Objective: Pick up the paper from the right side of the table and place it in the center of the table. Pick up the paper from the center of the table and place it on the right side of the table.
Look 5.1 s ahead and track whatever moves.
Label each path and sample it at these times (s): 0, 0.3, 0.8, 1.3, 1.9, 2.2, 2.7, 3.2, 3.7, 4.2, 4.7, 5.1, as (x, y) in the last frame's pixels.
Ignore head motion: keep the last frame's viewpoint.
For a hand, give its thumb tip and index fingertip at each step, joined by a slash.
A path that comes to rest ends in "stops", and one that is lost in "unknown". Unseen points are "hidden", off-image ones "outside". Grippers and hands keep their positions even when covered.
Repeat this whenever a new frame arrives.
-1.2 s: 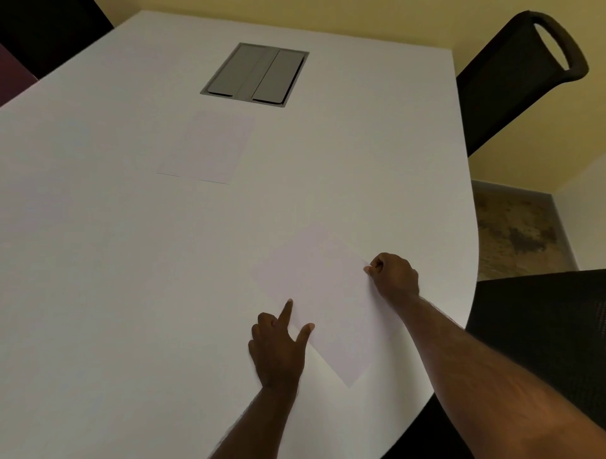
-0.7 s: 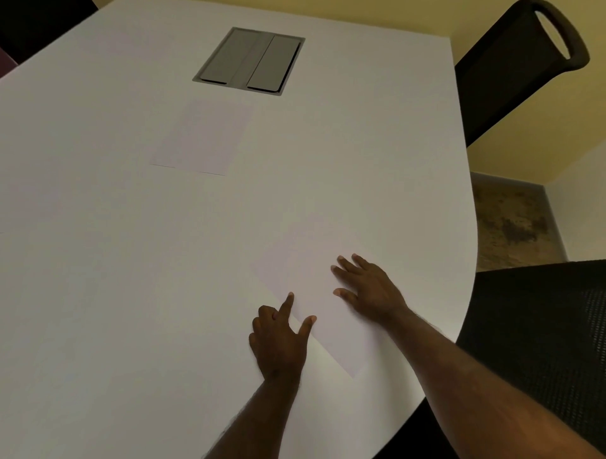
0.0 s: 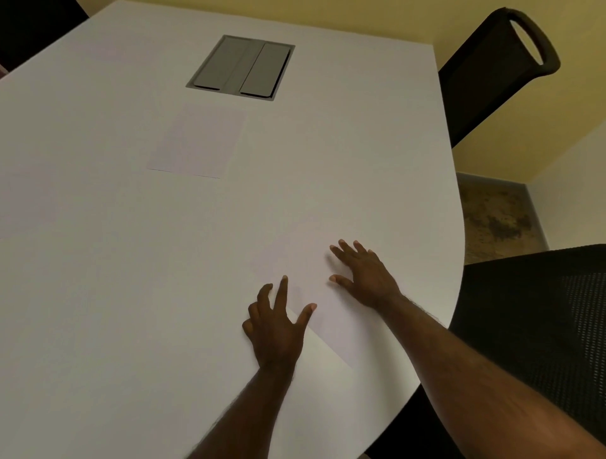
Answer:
white sheet of paper: (199, 141) (199, 141) (199, 141) (199, 141) (199, 141) (199, 141) (199, 141) (199, 141) (200, 139) (200, 130) (177, 111) (137, 92)
left hand: (311, 302)/(279, 276) (287, 295)/(256, 254) (196, 269)/(176, 210) (30, 257)/(9, 187) (34, 173)/(22, 130) (92, 165)/(83, 132) (157, 143)/(147, 129) (178, 155)/(164, 129) (177, 153)/(163, 128) (163, 134)/(150, 121) (118, 99)/(123, 100) (53, 73)/(63, 74)
right hand: (332, 274)/(334, 244) (329, 267)/(334, 230) (270, 261)/(289, 216) (163, 263)/(202, 208) (136, 184)/(173, 155) (168, 171)/(201, 151) (202, 152)/(230, 144) (191, 148)/(234, 138) (199, 129)/(227, 140) (216, 139)/(218, 139) (201, 123)/(201, 121) (166, 113)/(164, 113)

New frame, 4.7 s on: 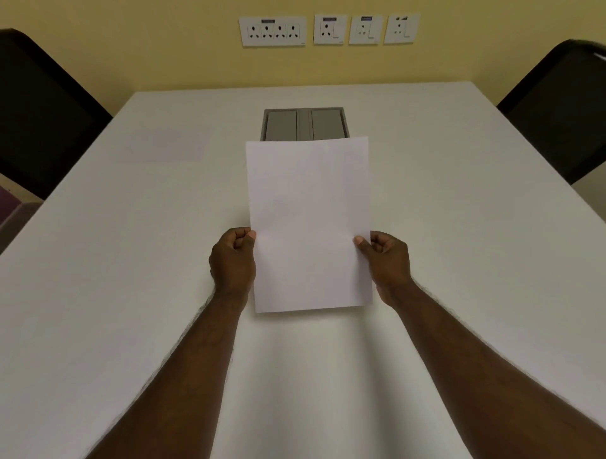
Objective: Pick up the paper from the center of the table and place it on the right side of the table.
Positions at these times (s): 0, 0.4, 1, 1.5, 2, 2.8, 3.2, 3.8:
white sheet of paper: (310, 225) (343, 243) hidden hidden hidden outside outside outside
left hand: (248, 232)/(250, 229) (246, 253)/(250, 248) unknown
right hand: (357, 239)/(355, 236) (428, 279)/(422, 278) unknown

